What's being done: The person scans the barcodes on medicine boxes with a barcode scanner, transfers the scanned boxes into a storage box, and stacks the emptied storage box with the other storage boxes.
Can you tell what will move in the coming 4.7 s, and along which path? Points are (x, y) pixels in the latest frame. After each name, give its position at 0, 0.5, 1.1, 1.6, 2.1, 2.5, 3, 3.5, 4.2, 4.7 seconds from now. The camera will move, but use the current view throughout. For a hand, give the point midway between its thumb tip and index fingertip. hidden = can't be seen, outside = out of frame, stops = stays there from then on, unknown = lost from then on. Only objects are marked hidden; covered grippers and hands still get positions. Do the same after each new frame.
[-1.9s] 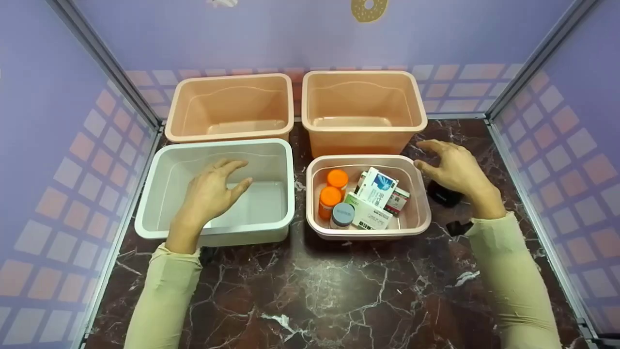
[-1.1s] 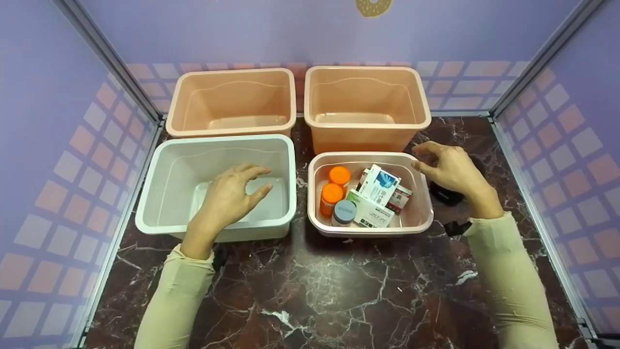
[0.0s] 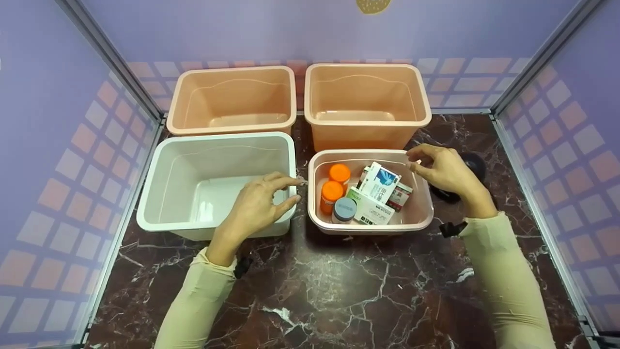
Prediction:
left hand: (299, 187) (312, 194) (321, 203) (329, 208) (333, 214) (335, 219) stops
right hand: (405, 157) (402, 159) (399, 161) (397, 164) (395, 164) (394, 165) (390, 165) stops

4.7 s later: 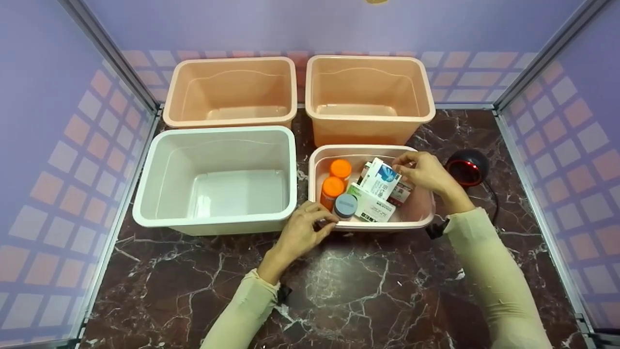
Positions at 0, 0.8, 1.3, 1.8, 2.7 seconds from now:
right hand: (390, 164) (388, 167) (385, 172) (383, 177) (394, 167)

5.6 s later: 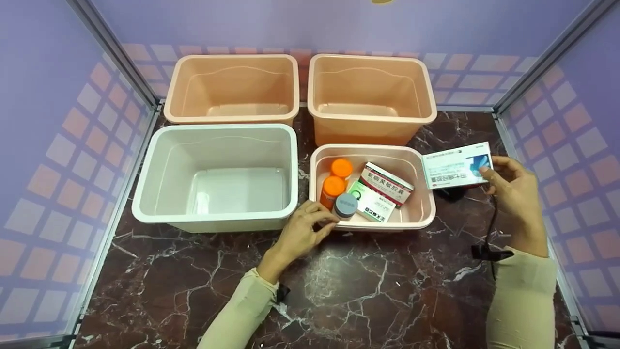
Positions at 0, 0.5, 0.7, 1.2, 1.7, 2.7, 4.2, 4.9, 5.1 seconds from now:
white and blue medicine box: (458, 166) (467, 172) (466, 174) (465, 180) (465, 183) (465, 188) (463, 193) stops
right hand: (479, 161) (487, 168) (486, 171) (484, 176) (483, 180) (482, 186) (478, 192) stops

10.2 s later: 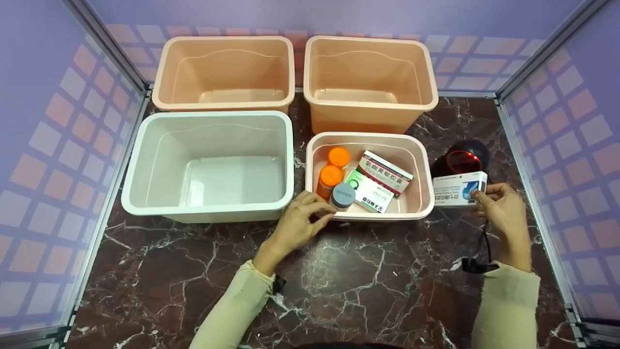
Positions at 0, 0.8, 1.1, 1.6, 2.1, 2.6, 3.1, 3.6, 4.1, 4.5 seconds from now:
white and blue medicine box: (459, 189) (460, 187) (462, 183) (464, 181) (462, 182) (466, 175) (470, 162) (463, 147) (458, 131) (455, 115)
right hand: (474, 187) (474, 185) (478, 183) (480, 180) (479, 184) (485, 175) (490, 162) (482, 145) (479, 128) (476, 114)

